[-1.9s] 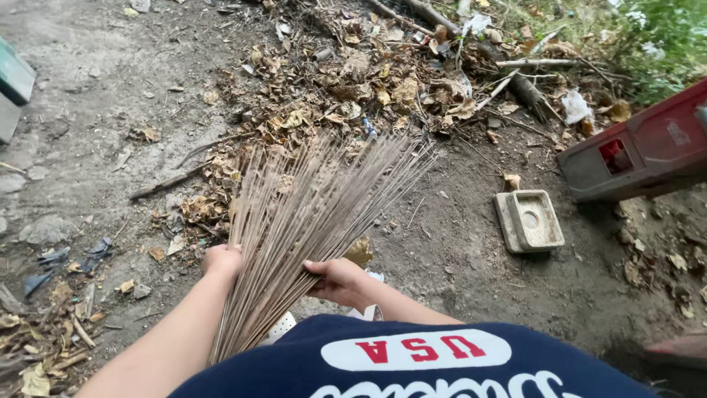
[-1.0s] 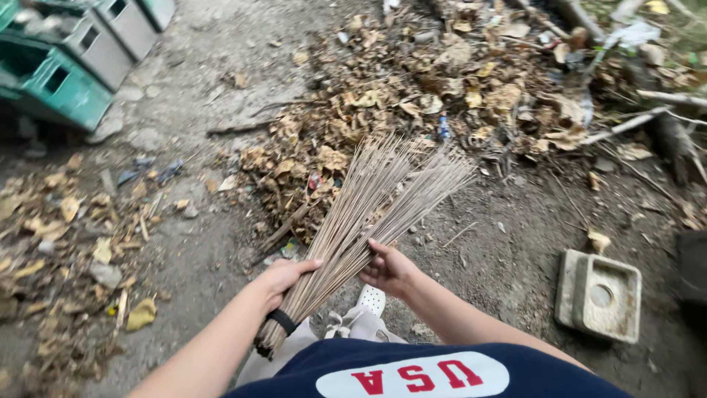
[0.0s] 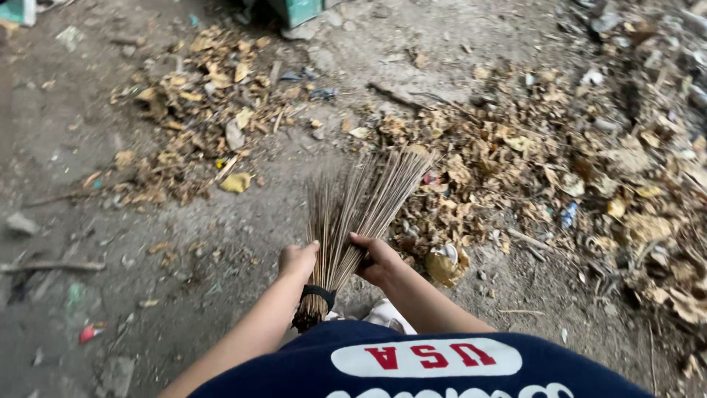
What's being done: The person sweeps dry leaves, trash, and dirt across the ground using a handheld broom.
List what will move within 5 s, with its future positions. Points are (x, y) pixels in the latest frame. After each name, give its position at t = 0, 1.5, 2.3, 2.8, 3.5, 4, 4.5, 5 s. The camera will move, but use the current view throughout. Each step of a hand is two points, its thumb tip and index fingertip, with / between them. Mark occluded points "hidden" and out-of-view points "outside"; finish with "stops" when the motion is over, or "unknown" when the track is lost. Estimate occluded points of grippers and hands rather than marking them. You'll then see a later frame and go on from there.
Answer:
stick broom: (345, 227) (164, 237) (65, 308) (93, 267) (70, 259) (74, 222) (178, 191) (15, 197)
left hand: (315, 245)/(311, 256) (171, 272)/(193, 266) (87, 336)/(99, 328) (131, 281)/(138, 274) (97, 263)/(112, 262) (83, 242)/(95, 242) (163, 214)/(169, 215) (35, 193)/(47, 197)
right hand: (354, 235)/(350, 238) (133, 274)/(148, 275) outside/(28, 360) (6, 308)/outside (65, 272)/(91, 279) (34, 248)/(82, 241) (130, 217)/(152, 203) (19, 209)/(34, 200)

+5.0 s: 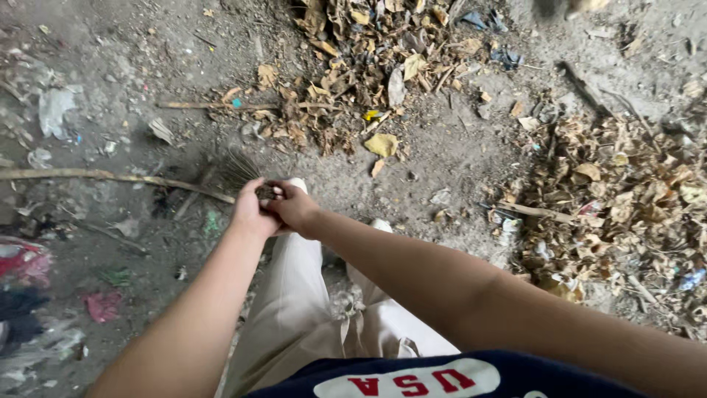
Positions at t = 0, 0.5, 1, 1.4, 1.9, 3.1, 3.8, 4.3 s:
stick broom: (247, 177) (301, 125) (234, 99) (279, 63) (298, 46) outside outside outside
pile of dry leaves and litter: (353, 66) (355, 38) (347, 37) (348, 8) (362, 20) outside outside outside
thin straight wooden stick: (237, 106) (237, 106) (212, 95) (262, 73) (304, 75) (489, 71) stops
left hand: (262, 172)/(273, 179) (272, 145)/(276, 153) (273, 113)/(274, 125) (260, 88)/(264, 103) (317, 62)/(320, 79) outside outside outside
right hand: (264, 203)/(265, 184) (254, 163)/(274, 141) (257, 124)/(263, 118) (243, 83)/(259, 90) (306, 50)/(318, 84) outside outside outside

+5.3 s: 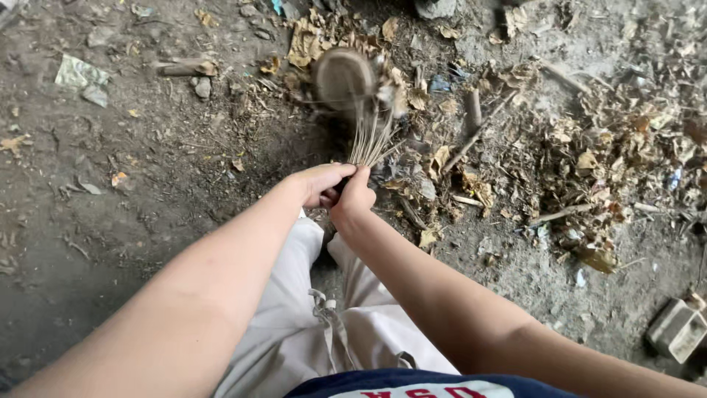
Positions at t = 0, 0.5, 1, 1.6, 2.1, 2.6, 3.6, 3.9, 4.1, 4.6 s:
stick broom: (367, 144) (250, 128) (412, 55) (409, 41) outside outside outside outside outside outside
pile of dry leaves and litter: (409, 122) (408, 107) (455, 78) (483, 60) (486, 12) (502, 9) (545, 2) (548, 29) (566, 32) (592, 36)
round plastic lid: (344, 78) (438, 53) (445, 45) (440, 49) (497, 52) stops
thin straight wooden stick: (481, 130) (481, 130) (481, 130) (481, 130) (481, 130) (517, 75) (519, 93) stops
left hand: (356, 169)/(351, 181) (248, 163)/(251, 176) (346, 92)/(350, 104) (393, 63)/(387, 73) outside outside outside outside outside outside
right hand: (363, 166)/(342, 175) (253, 154)/(242, 175) (356, 94)/(336, 109) (400, 68)/(380, 76) outside outside outside outside (506, 1)/(486, 8) outside

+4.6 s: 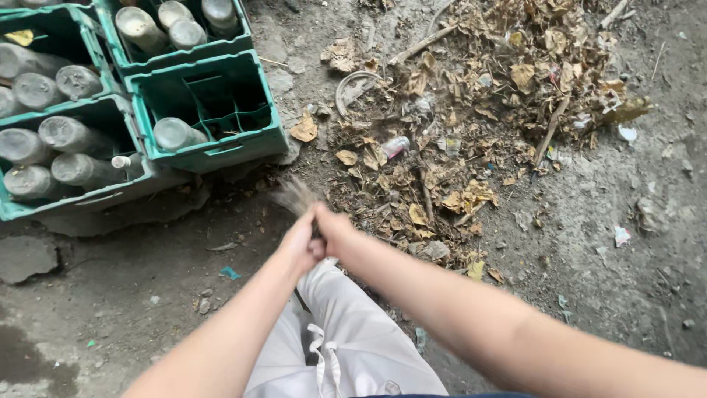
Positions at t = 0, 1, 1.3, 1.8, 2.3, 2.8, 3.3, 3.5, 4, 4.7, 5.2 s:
stick broom: (300, 201) (358, 177) (401, 97) (372, 137) (336, 235) (393, 145) (367, 311) (423, 250) (368, 345) (396, 281) (407, 182)
pile of dry leaves and litter: (420, 177) (421, 162) (438, 162) (433, 169) (432, 156) (440, 182) (442, 219) (452, 241) (447, 237) (453, 222) (440, 208)
thin straight wooden stick: (424, 182) (424, 182) (426, 180) (430, 175) (439, 170) (439, 193) (441, 216) (441, 216) (441, 216) hidden hidden
left hand: (314, 205)/(320, 217) (345, 173)/(344, 190) (347, 163)/(344, 169) (344, 150)/(345, 167) (305, 244)/(290, 257) (343, 222)/(340, 231) (355, 311)/(347, 323) (391, 271)/(385, 285) (345, 355)/(333, 372) (356, 305)/(344, 323) (374, 226)/(371, 233)
right hand: (316, 202)/(314, 222) (346, 174)/(336, 186) (347, 160)/(336, 165) (349, 153)/(335, 164) (311, 240)/(297, 244) (343, 217)/(333, 219) (358, 306)/(341, 311) (393, 267)/(379, 272) (349, 349)/(331, 347) (360, 301)/(346, 296) (378, 222)/(366, 225)

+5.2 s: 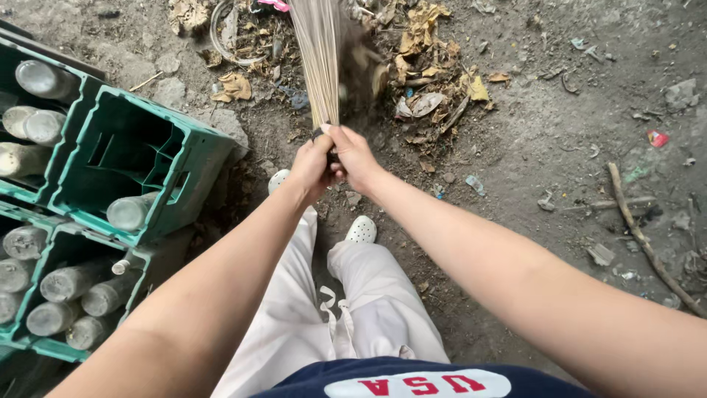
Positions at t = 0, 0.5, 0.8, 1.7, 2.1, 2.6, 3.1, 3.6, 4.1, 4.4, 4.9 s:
stick broom: (319, 66) (320, 189) (248, 25) (430, 119) (496, 126) (465, 80) (444, 158) (444, 47) (519, 161) (518, 120) outside
pile of dry leaves and litter: (370, 61) (345, 31) (342, 27) (417, 41) (451, 13) (430, 15) outside outside outside outside outside
left hand: (330, 133)/(334, 141) (311, 188)/(309, 209) (269, 109)/(278, 126) (413, 142)/(421, 157) (479, 198)/(483, 216) (448, 112)/(455, 125) (427, 160)/(434, 179) (458, 128)/(461, 146) (511, 192)/(511, 211) (510, 145)/(511, 161) outside
right hand: (329, 127)/(325, 139) (306, 185)/(297, 199) (271, 104)/(264, 116) (419, 136)/(413, 156) (490, 189)/(475, 192) (458, 104)/(450, 122) (427, 154)/(420, 175) (465, 119)/(446, 139) (522, 178)/(507, 197) (516, 132)/(502, 150) outside

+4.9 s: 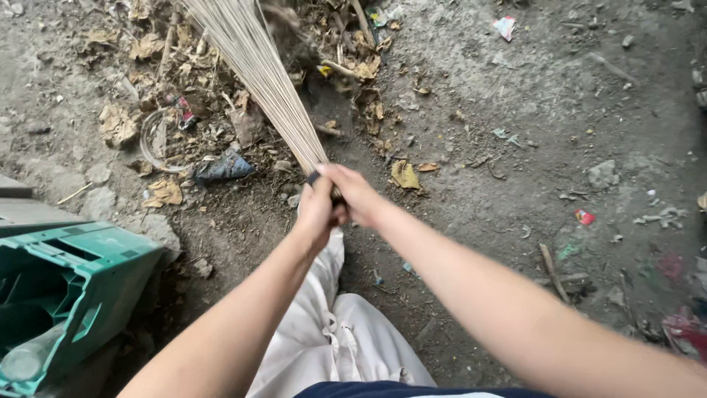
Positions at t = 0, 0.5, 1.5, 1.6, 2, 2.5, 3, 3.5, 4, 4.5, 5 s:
stick broom: (265, 83) (411, 210) (427, 83) (398, 41) (521, 116) (450, 22) outside outside outside outside outside
pile of dry leaves and litter: (243, 83) (262, 90) (316, 34) (325, 15) outside outside outside outside outside outside outside
left hand: (328, 175)/(337, 185) (403, 219)/(404, 233) (423, 118)/(434, 130) (424, 98)/(437, 111) (512, 140)/(523, 161) (431, 35)/(440, 49) (464, 7)/(476, 19) outside outside outside outside
right hand: (324, 166)/(316, 177) (401, 211)/(391, 226) (426, 105)/(434, 126) (431, 88)/(425, 103) (517, 132)/(508, 153) (435, 26)/(441, 46) outside/(464, 9) outside outside outside outside

